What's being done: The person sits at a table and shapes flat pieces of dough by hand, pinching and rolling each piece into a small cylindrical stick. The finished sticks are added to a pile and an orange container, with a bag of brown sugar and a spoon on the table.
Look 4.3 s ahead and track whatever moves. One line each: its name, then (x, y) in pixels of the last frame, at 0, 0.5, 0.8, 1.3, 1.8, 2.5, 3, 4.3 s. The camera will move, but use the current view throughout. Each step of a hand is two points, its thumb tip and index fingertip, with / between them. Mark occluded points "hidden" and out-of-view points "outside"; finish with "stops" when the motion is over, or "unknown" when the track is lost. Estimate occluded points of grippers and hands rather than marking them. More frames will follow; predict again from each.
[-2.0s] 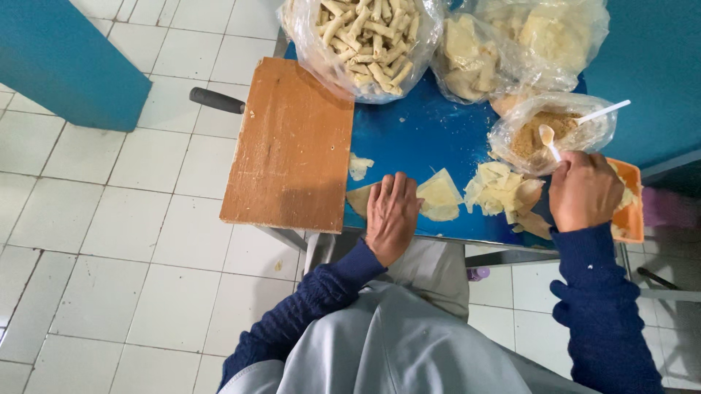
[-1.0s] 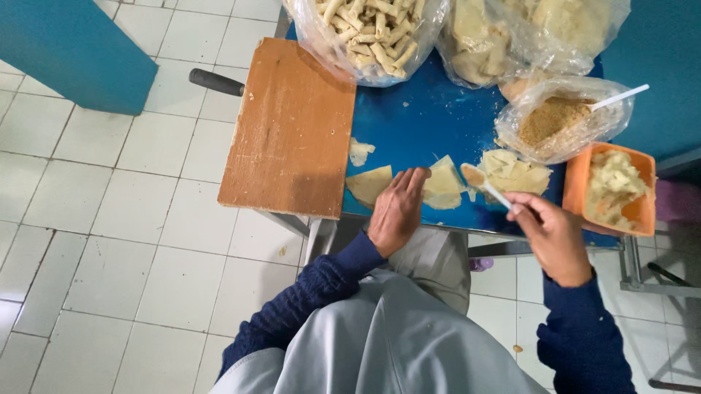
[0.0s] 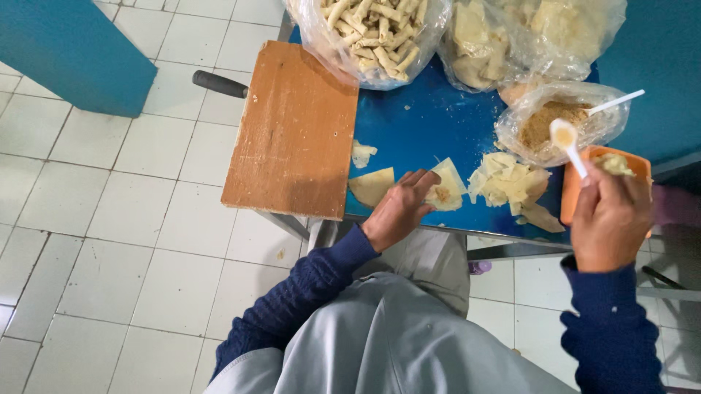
white plastic spoon: (571, 147) (550, 127) stops
left hand: (432, 210)/(438, 184) (433, 205)/(437, 186) (431, 205)/(436, 187) (431, 191)/(432, 189) (436, 194)/(433, 187) (436, 177)/(435, 176) (436, 190)/(435, 181) (437, 179)/(435, 180)
right hand: (591, 187)/(586, 172) (468, 215)/(472, 211) (449, 212)/(460, 195) (452, 193)/(458, 192) (445, 193)/(448, 189) (453, 187)/(451, 182) (452, 184)/(453, 182) (444, 195)/(456, 176)

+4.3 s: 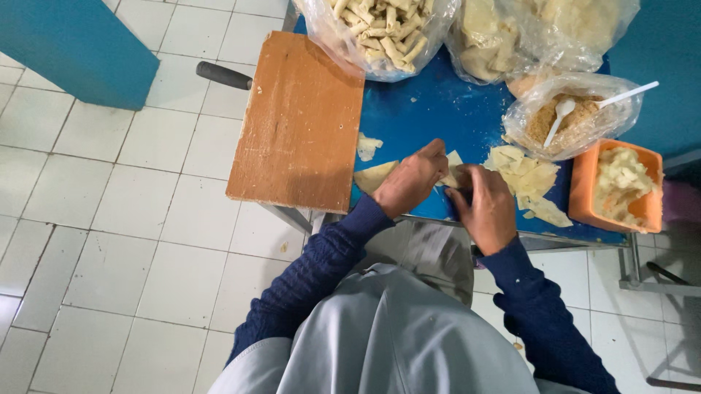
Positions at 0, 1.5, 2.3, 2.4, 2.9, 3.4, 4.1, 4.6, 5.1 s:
thin dough wrapper: (451, 175) (449, 174) (448, 175) (448, 175) (450, 177) (456, 157) (448, 75) (412, 112) (412, 112)
left hand: (442, 173)/(440, 174) (443, 172)/(441, 171) (440, 172)/(440, 172) (441, 170)/(440, 170) (428, 199)/(441, 185) (427, 206)/(441, 184) (439, 199)/(444, 188) (427, 179)/(420, 168) (424, 175)/(426, 172)
right hand: (449, 190)/(462, 169) (452, 182)/(456, 179) (452, 181)/(458, 179) (451, 181)/(457, 178) (460, 188)/(455, 171) (478, 166)/(461, 133) (527, 30)/(519, 17) (543, 137)/(556, 126) (577, 150)/(574, 138)

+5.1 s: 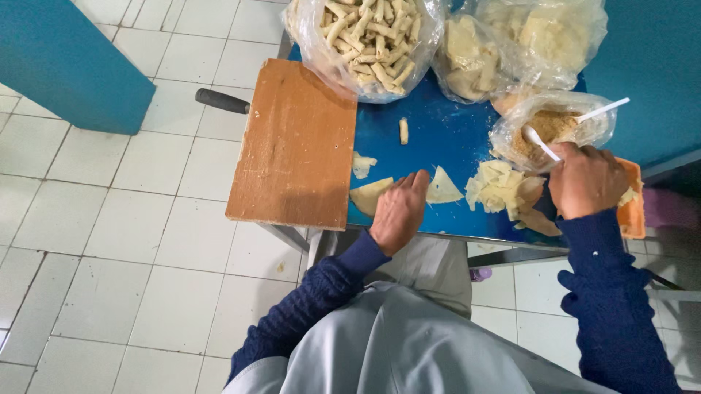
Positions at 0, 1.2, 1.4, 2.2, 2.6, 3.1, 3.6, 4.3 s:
thin dough wrapper: (442, 187) (442, 187) (442, 187) (438, 202) (542, 183) (534, 183) hidden hidden
stack of fan-shaped dough wrappers: (368, 196) (368, 196) (368, 196) (368, 196) (368, 196) (368, 196) (389, 201) (426, 194)
left hand: (418, 190)/(420, 187) (401, 195)/(411, 178) (401, 192)/(412, 176) (420, 206)/(441, 188) (452, 214)/(472, 209) (444, 210)/(467, 181) (374, 189)/(373, 180) (420, 186)/(425, 176)
right hand: (562, 162)/(558, 151) (474, 187)/(473, 178) (473, 187)/(476, 180) (445, 203)/(444, 190) (549, 185)/(541, 178) (541, 186)/(540, 174) (401, 137)/(408, 113) (439, 149)/(434, 142)

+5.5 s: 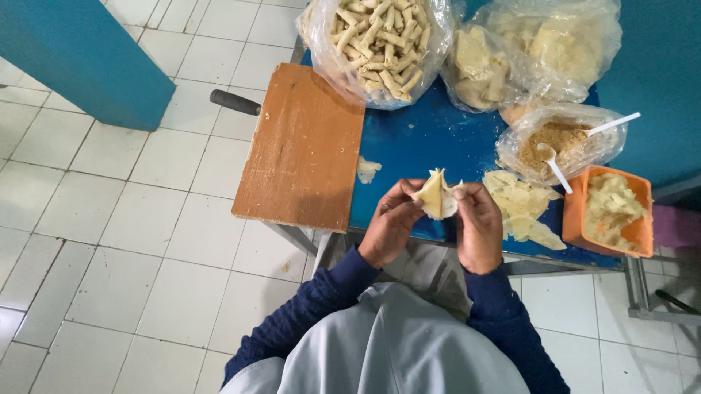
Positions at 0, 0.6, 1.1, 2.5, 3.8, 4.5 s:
stack of fan-shaped dough wrappers: (432, 196) (416, 191) (406, 197) (339, 181) stops
thin dough wrapper: (450, 199) (484, 187) (440, 162) (433, 203) stops
small dough scrap: hidden hidden hidden hidden (453, 171) (471, 182)
left hand: (419, 203)/(413, 197) (394, 188)/(395, 186) (389, 195)/(391, 192) (406, 236)/(426, 217) (409, 233)/(419, 211) (413, 234)/(421, 210)
right hand: (459, 193)/(456, 192) (519, 185)/(502, 175) (435, 187)/(439, 153) (525, 201)/(530, 194) (464, 176)/(468, 173) (548, 194)/(548, 190)

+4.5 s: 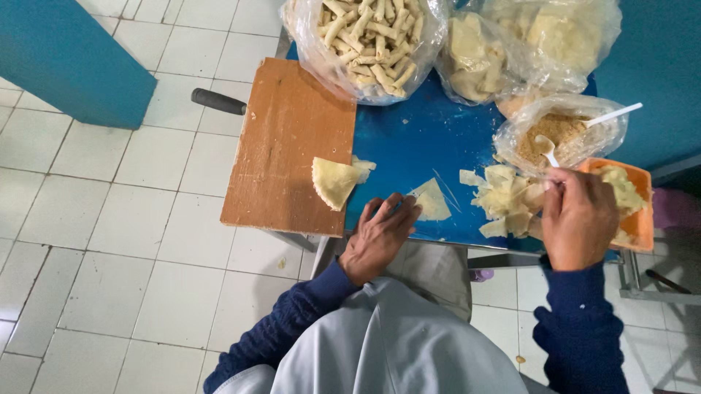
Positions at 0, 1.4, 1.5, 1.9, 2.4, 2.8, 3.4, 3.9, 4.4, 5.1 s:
left hand: (410, 231)/(417, 207) (413, 226)/(419, 210) (413, 227)/(419, 209) (414, 225)/(421, 201) (419, 231)/(421, 204) (421, 230)/(422, 204) (418, 229)/(422, 201) (417, 229)/(420, 202) (414, 229)/(422, 203) (407, 205)/(398, 196)
right hand: (546, 186)/(546, 183) (582, 247)/(594, 240) (580, 245)/(593, 240) (541, 234)/(548, 214) (469, 198)/(444, 176) (461, 207)/(431, 180) (579, 249)/(588, 237) (567, 233)/(589, 225) (551, 172)/(553, 166) (579, 172)/(571, 164)

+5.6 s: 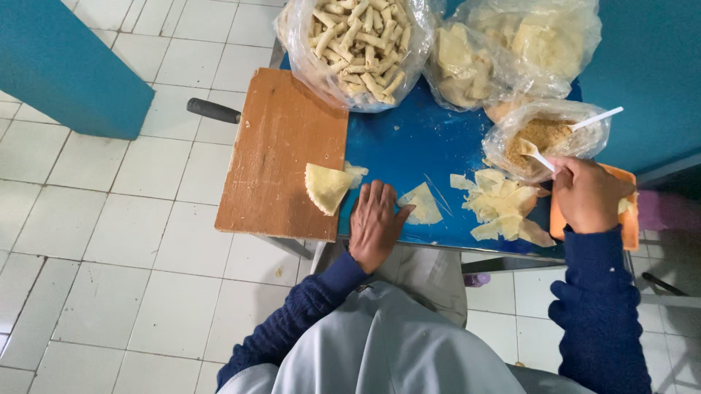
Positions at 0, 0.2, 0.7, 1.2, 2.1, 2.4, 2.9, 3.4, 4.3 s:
white plastic spoon: (538, 155) (540, 163) (440, 210) (437, 214) (532, 144) stops
left hand: (409, 207)/(391, 202) (399, 200)/(393, 198) (398, 203)/(393, 199) (404, 202)/(404, 203) (418, 228)/(417, 200) (422, 228)/(420, 202) (420, 228)/(422, 203) (417, 196)/(418, 196) (413, 208)/(418, 201)
right hand: (560, 166)/(554, 159) (568, 182)/(563, 176) (466, 223)/(458, 212) (473, 235)/(461, 221) (442, 223)/(448, 216) (443, 213)/(447, 212) (430, 216)/(430, 209) (435, 203)/(434, 199) (429, 202)/(430, 198)

